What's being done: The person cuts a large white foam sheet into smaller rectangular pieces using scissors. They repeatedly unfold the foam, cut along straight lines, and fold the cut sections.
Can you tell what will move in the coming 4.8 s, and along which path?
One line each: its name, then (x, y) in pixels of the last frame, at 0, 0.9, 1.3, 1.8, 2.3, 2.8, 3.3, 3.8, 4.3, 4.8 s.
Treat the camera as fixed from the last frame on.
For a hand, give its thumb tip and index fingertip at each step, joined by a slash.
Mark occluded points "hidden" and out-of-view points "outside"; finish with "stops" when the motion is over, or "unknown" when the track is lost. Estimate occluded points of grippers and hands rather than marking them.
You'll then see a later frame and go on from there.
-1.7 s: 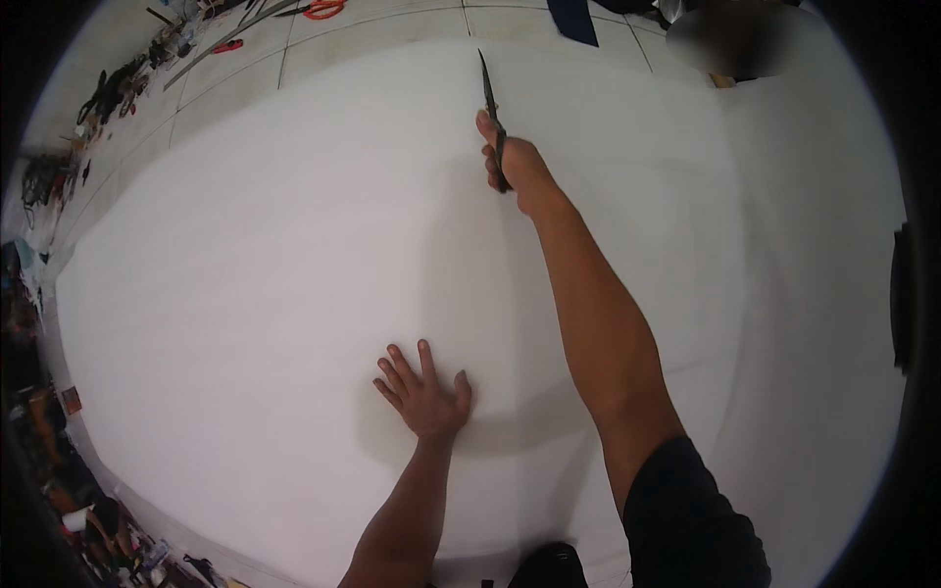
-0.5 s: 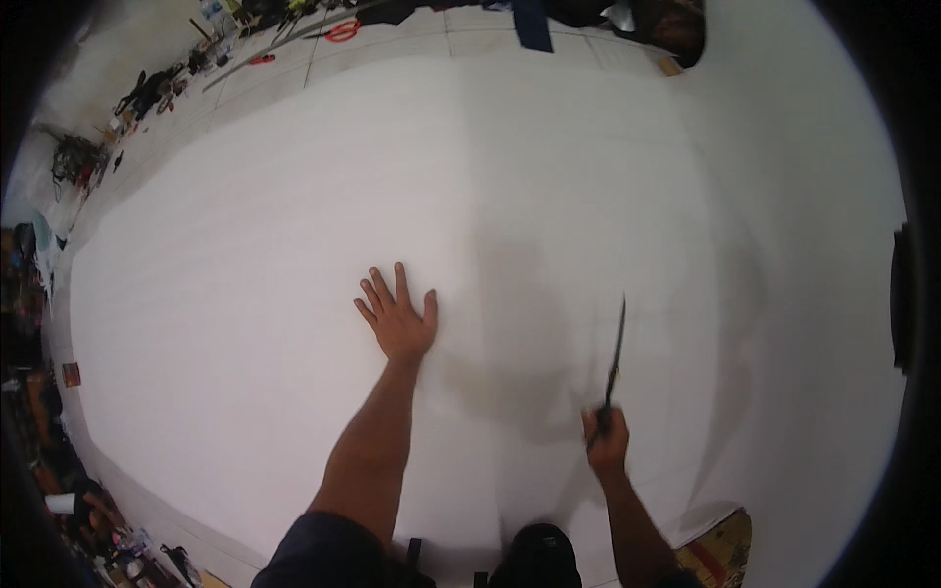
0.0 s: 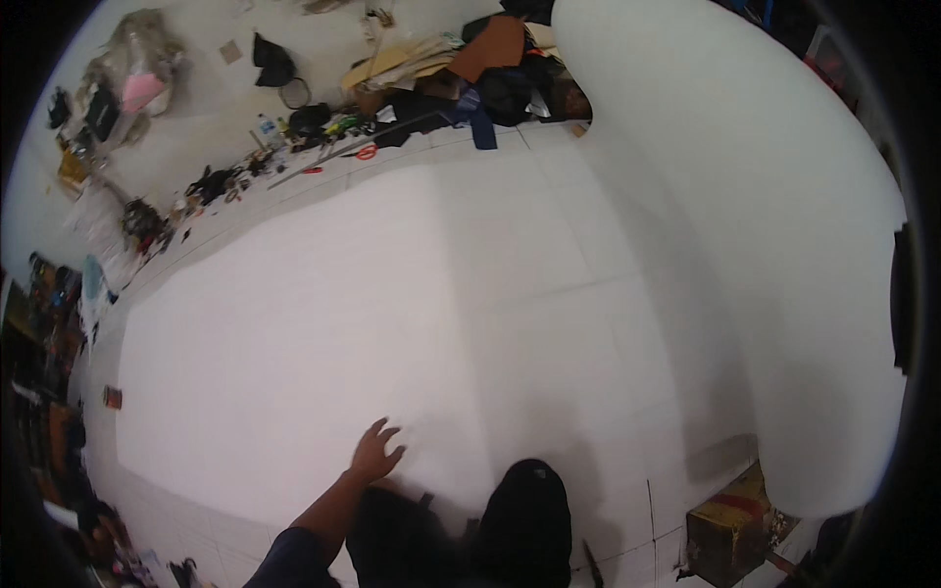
large black scissors: (594, 567) hidden hidden (549, 569) stops
white foam sheet on a roll: (706, 250) (706, 250) (584, 348) (659, 276) (696, 166) (557, 179) (383, 179) (180, 210) (97, 247) (74, 352)
left hand: (404, 449)/(397, 429) outside/(341, 572) outside outside outside (131, 567)/(87, 488) (111, 567)/(121, 568) unknown
right hand: outside (517, 502)/(521, 472) (541, 499)/(530, 471) (693, 364)/(687, 371) (664, 541)/(654, 417) (103, 494)/(167, 453) (94, 313)/(124, 290) (84, 310)/(96, 304) (67, 326)/(74, 314) (68, 365)/(73, 360)

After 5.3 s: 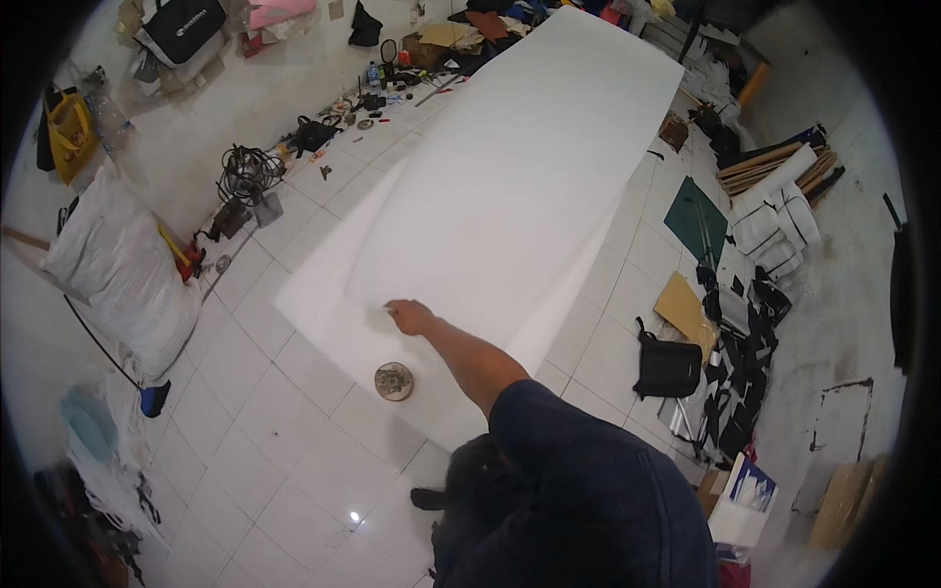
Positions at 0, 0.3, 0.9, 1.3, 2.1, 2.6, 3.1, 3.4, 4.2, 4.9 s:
white foam sheet on a roll: (507, 184) (483, 214) (453, 219) (435, 281) (421, 300) (426, 315) (415, 324) (413, 325) (418, 335) (446, 335)
round rusty orange tin can: (394, 382) (394, 382) (394, 382) (394, 382) (394, 382) (394, 382) (389, 388) (372, 404) (365, 414) (365, 416)
left hand: (315, 571)/(310, 572) (209, 549)/(204, 547) (312, 458)/(315, 454) (329, 349)/(349, 358) (331, 313)/(327, 308) (358, 339)/(346, 334) (361, 344)/(352, 335) (359, 344)/(348, 333) (359, 349)/(341, 338) (350, 352)/(336, 350)
right hand: (389, 312)/(384, 307) (348, 377)/(344, 372) (394, 431)/(392, 420) (439, 412)/(438, 402) (451, 406)/(450, 402) (397, 397)/(408, 398) (390, 385)/(400, 387) (372, 404)/(380, 408) (357, 416)/(367, 416) (489, 476)/(492, 479)

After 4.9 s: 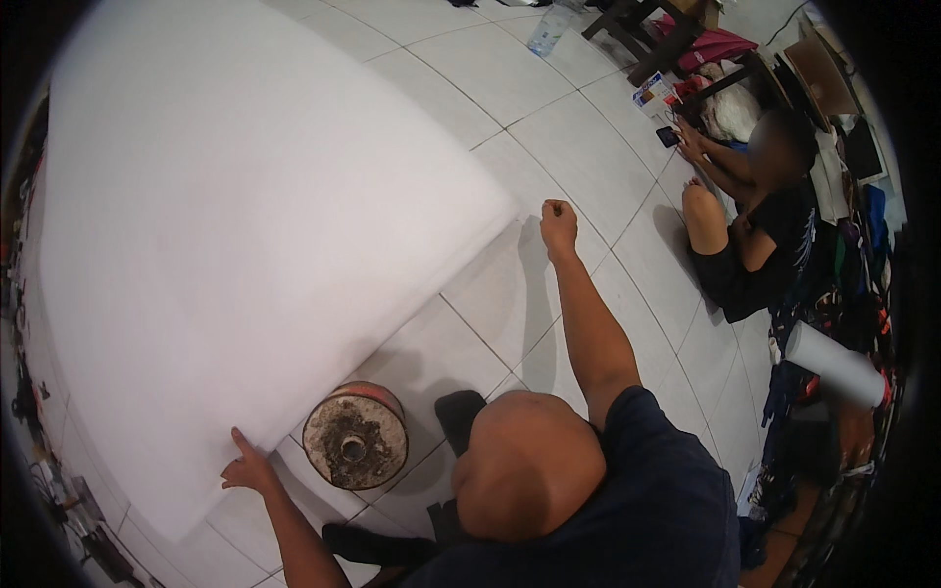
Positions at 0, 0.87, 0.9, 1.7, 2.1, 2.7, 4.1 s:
white foam sheet on a roll: (243, 220) (270, 273) (261, 277) (233, 298) (243, 290) (223, 306) (138, 190)
round rusty orange tin can: (356, 437) (356, 437) (356, 437) (356, 437) (356, 437) (356, 437) (252, 365)
left hand: (234, 428)/(236, 454) (224, 462)/(226, 500) (216, 468)/(215, 507) (297, 434)/(259, 399) (296, 433)/(259, 401) (296, 434)/(259, 399) (304, 450)/(276, 430)
right hand: (538, 203)/(543, 203) (494, 202)/(516, 190) (492, 202)/(514, 190) (490, 199)/(508, 186) (493, 201)/(514, 188) (382, 358)/(364, 317) (270, 395)/(244, 360)

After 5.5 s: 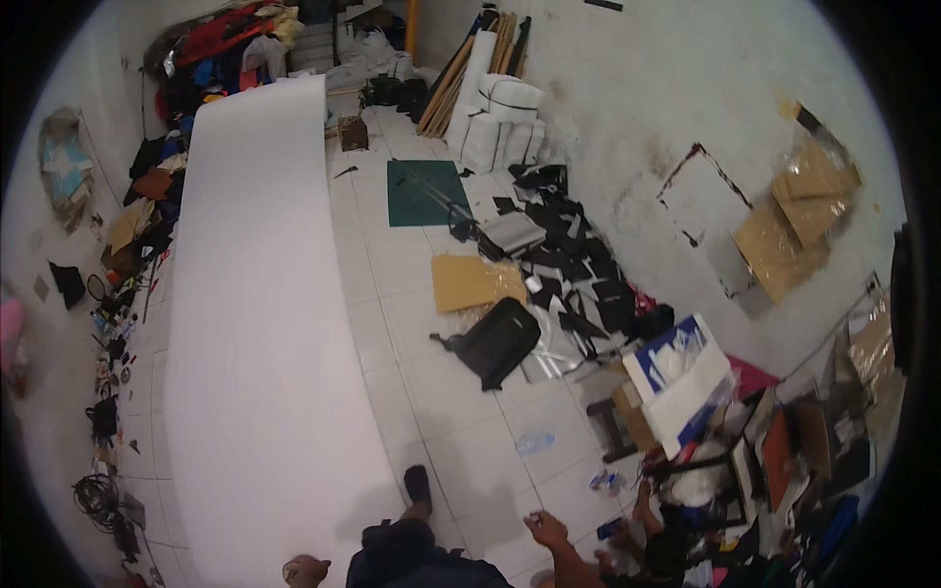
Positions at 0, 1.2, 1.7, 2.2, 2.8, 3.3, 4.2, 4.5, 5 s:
white foam sheet on a roll: (257, 323) (257, 323) (257, 323) (257, 323) (257, 323) (316, 203) (313, 201) (313, 205) (317, 209)
left hand: (326, 561)/(317, 563) (326, 283)/(321, 294) (333, 215)/(330, 226) (329, 191)/(328, 200) (382, 126)/(383, 130) (345, 204)/(353, 212) (337, 222)/(342, 230) stops
right hand: (521, 524)/(527, 519) (461, 220)/(465, 225) (470, 203)/(472, 204) (370, 127)/(374, 131) (340, 133)/(346, 134) (331, 134)/(334, 136) (328, 173)/(325, 178) (338, 189)/(334, 192) (343, 195)/(337, 196)

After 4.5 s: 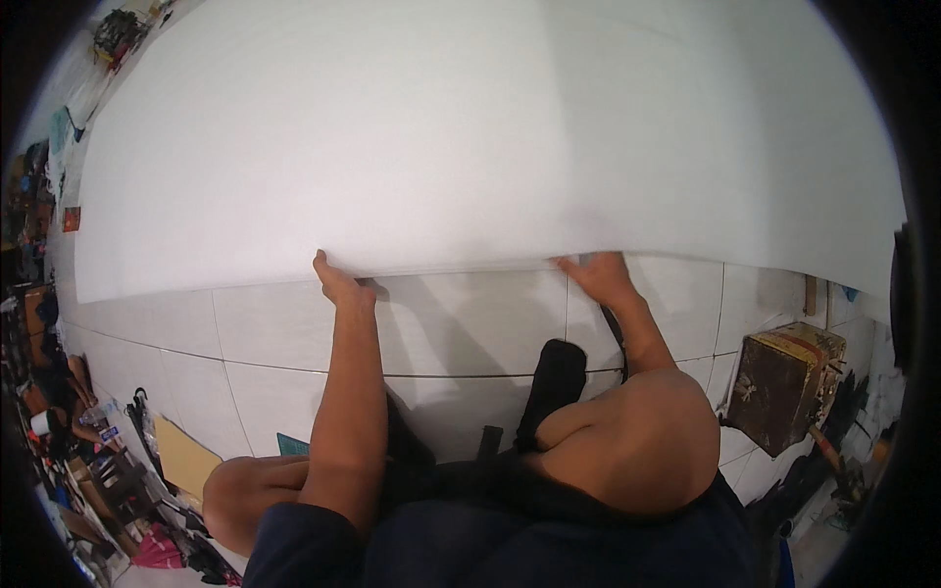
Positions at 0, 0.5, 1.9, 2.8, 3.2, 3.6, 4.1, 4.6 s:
white foam sheet on a roll: (456, 132) (436, 154) (433, 144) (307, 114) (403, 66) (397, 71) (325, 121) (311, 125)
left hand: (321, 248)/(340, 245) (319, 253)/(339, 245) (327, 246)/(344, 263) (325, 227)/(297, 259) (422, 207)/(384, 174) (424, 206)/(386, 173) (339, 207)/(298, 214) (288, 246)/(283, 283)
right hand: (561, 253)/(569, 233) (539, 271)/(547, 245) (641, 258)/(634, 266) (494, 239)/(498, 195) (514, 238)/(530, 197) (511, 215)/(525, 168) unknown

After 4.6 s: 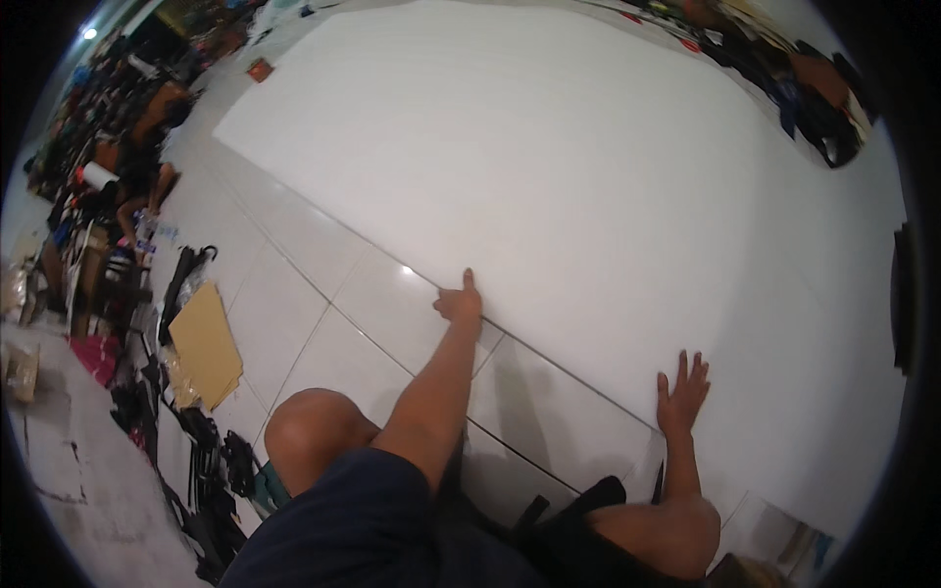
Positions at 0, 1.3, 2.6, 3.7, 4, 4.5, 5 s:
large black scissors: (659, 482) (655, 519) (658, 462) (706, 403) (722, 390) (753, 354) (762, 343)
white foam sheet on a roll: (559, 198) (727, 298) (709, 335) (719, 307) (723, 300) (732, 299) (733, 288)
left hand: (470, 271)/(438, 293) (635, 426)/(659, 402) (655, 433)/(667, 417) (647, 426)/(655, 418) (643, 426)/(652, 418) (640, 428)/(649, 420) (663, 456)/(687, 414)
right hand: (664, 376)/(687, 353) (631, 554)/(637, 546) (627, 484)/(621, 493) (669, 416)/(653, 435) (685, 395)/(664, 420) (711, 346)/(695, 378) (722, 339)/(706, 372)

